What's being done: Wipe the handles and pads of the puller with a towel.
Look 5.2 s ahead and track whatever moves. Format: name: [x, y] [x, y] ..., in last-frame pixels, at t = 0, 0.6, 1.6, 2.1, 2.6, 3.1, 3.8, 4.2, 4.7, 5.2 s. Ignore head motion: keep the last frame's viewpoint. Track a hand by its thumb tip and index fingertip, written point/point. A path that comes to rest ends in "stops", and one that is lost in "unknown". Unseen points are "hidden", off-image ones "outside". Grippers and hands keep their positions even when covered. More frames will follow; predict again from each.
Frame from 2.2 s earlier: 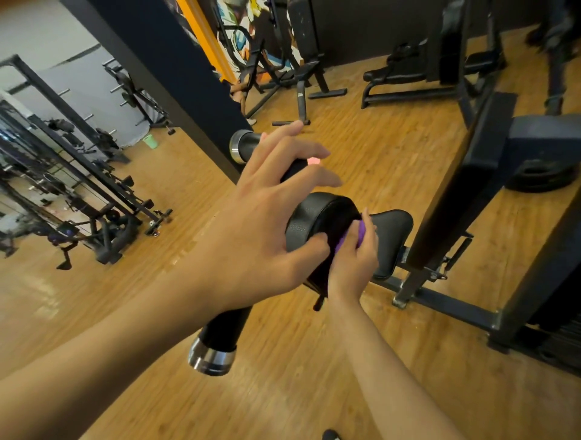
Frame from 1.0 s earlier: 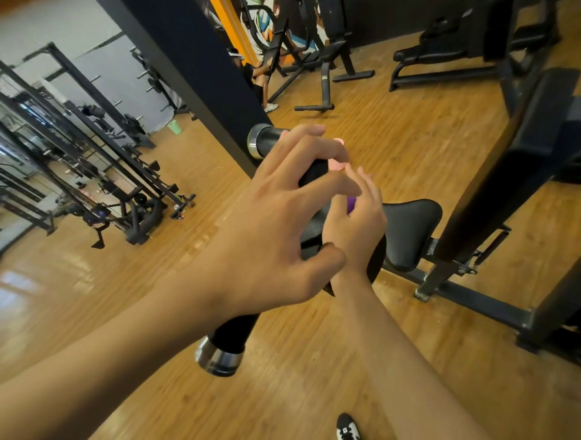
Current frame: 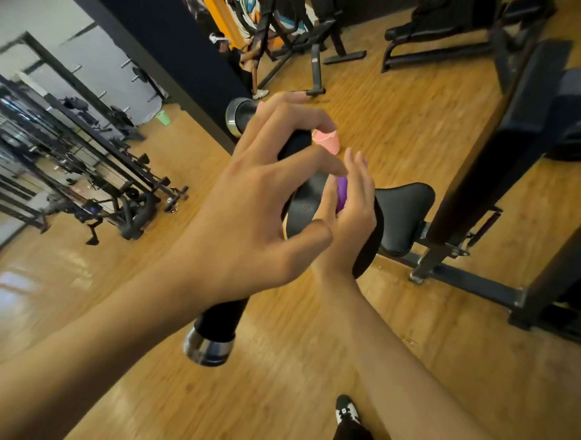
purple towel: [341, 193] [361, 251] [368, 224] [380, 228] [375, 199] [344, 235] [374, 166] [384, 170] [372, 181] [360, 202]
left hand: [330, 217]/[342, 183] [327, 224]/[334, 187] [306, 245]/[320, 206] [310, 238]/[325, 202] [329, 227]/[340, 175] [320, 213]/[306, 94] [326, 208]/[305, 85] [329, 204]/[312, 83] [329, 208]/[315, 89] [314, 228]/[306, 109]
right hand: [334, 182]/[351, 159] [358, 246]/[373, 229] [365, 212]/[370, 196] [378, 219]/[381, 206] [375, 192]/[385, 173] [332, 229]/[356, 202] [369, 155]/[391, 135] [380, 156]/[397, 138] [367, 170]/[385, 151] [351, 197]/[372, 177]

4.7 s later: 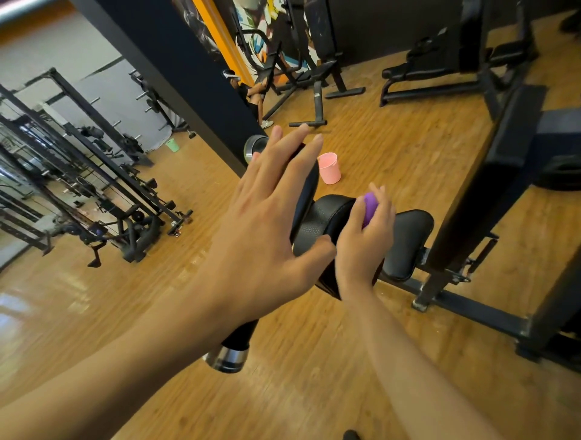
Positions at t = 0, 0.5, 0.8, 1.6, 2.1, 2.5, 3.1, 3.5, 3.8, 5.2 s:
purple towel: [369, 208] [359, 227] [369, 227] [370, 209] [359, 212] [354, 198] [377, 256] [383, 265] [369, 234] [350, 220]
left hand: [330, 232]/[318, 133] [317, 248]/[310, 148] [315, 251]/[307, 149] [327, 237]/[321, 141] [326, 237]/[321, 142] [326, 236]/[321, 140] [307, 255]/[306, 160] [311, 251]/[311, 157] [317, 243]/[319, 153] [315, 244]/[318, 156]
right hand: [364, 198]/[381, 182] [351, 222]/[370, 205] [364, 224]/[377, 210] [365, 202]/[368, 188] [359, 206]/[361, 191] [352, 190]/[349, 177] [374, 251]/[374, 241] [379, 260]/[376, 250] [363, 232]/[368, 214] [346, 223]/[354, 202]

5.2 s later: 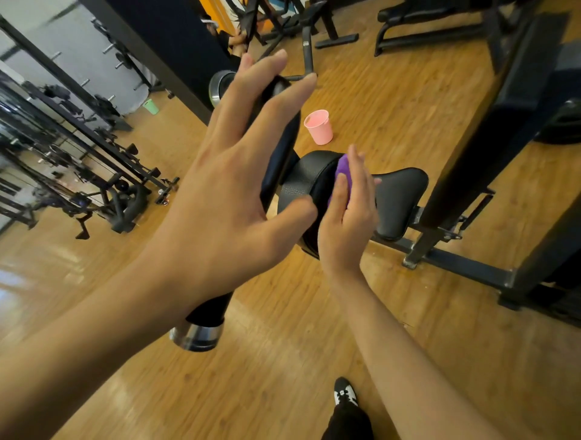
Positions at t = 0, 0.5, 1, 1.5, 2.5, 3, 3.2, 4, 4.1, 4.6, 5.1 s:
purple towel: [344, 175] [371, 212] [364, 193] [352, 191] [372, 225] [344, 189] [372, 235] [339, 195] [332, 195] [318, 223] [349, 205]
left hand: [305, 199]/[306, 88] [301, 206]/[302, 93] [305, 201]/[310, 89] [311, 196]/[316, 84] [308, 194]/[315, 90] [308, 195]/[315, 95] [304, 195]/[311, 95] [307, 194]/[319, 95] [307, 192]/[319, 93] [310, 198]/[316, 104] [310, 199]/[319, 103]
right hand: [341, 178]/[349, 154] [369, 207]/[375, 190] [363, 187]/[371, 169] [353, 189]/[361, 167] [374, 224]/[380, 209] [341, 188]/[349, 159] [367, 234]/[380, 213] [336, 189]/[353, 163] [328, 194]/[344, 168] [309, 223]/[313, 193] [348, 206]/[365, 183]

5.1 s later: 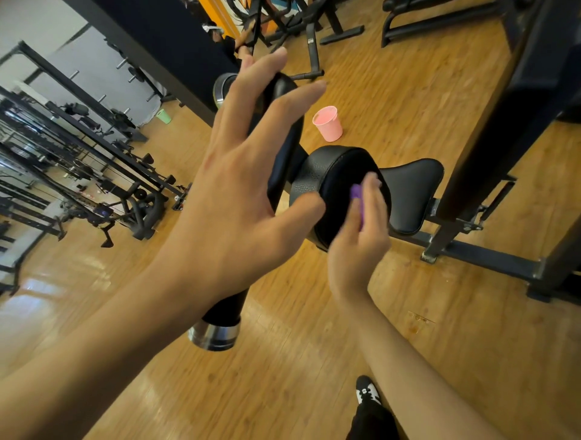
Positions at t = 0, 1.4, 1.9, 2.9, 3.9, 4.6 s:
purple towel: [358, 201] [357, 254] [326, 264] [324, 263] [340, 237] [332, 178]
left hand: [313, 198]/[318, 100] [304, 204]/[312, 108] [294, 210]/[302, 114] [291, 218]/[299, 123] [305, 205]/[311, 109] [293, 216]/[297, 111]
right hand: [357, 202]/[373, 178] [354, 255]/[365, 228] [330, 268]/[340, 242] [324, 256]/[335, 228] [336, 237]/[353, 204] [331, 183]/[342, 152]

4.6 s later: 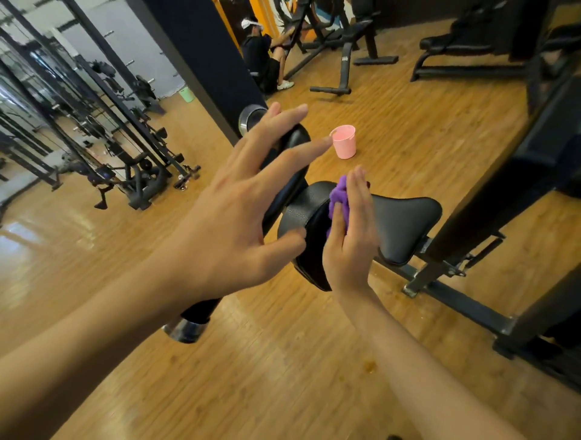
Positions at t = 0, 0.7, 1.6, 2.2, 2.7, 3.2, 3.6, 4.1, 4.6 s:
purple towel: [340, 201] [347, 223] [302, 221] [293, 219] [299, 212] [325, 213] [343, 219] [339, 245] [340, 244]
left hand: [304, 230]/[327, 143] [291, 224]/[287, 130] [278, 202]/[264, 203] [290, 193]/[278, 189] [294, 195]/[282, 183] [292, 200]/[283, 183] [313, 182]/[286, 192] [307, 194]/[286, 201] [314, 187]/[292, 197]
right hand: [337, 205]/[354, 179] [347, 212]/[350, 186] [300, 220]/[282, 209] [292, 221]/[269, 214] [300, 208]/[283, 200] [326, 214]/[311, 199] [333, 204]/[323, 196] [323, 227]/[316, 222] [333, 233]/[326, 225]

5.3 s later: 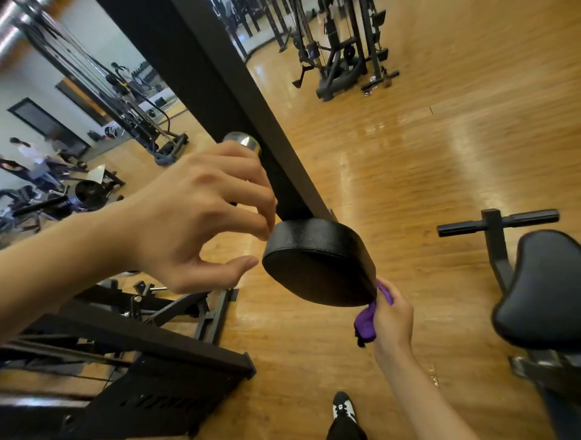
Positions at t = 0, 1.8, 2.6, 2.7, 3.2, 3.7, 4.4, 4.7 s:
purple towel: [370, 315] hidden [320, 242] [313, 247] [362, 275] [343, 255] [325, 220] [363, 265]

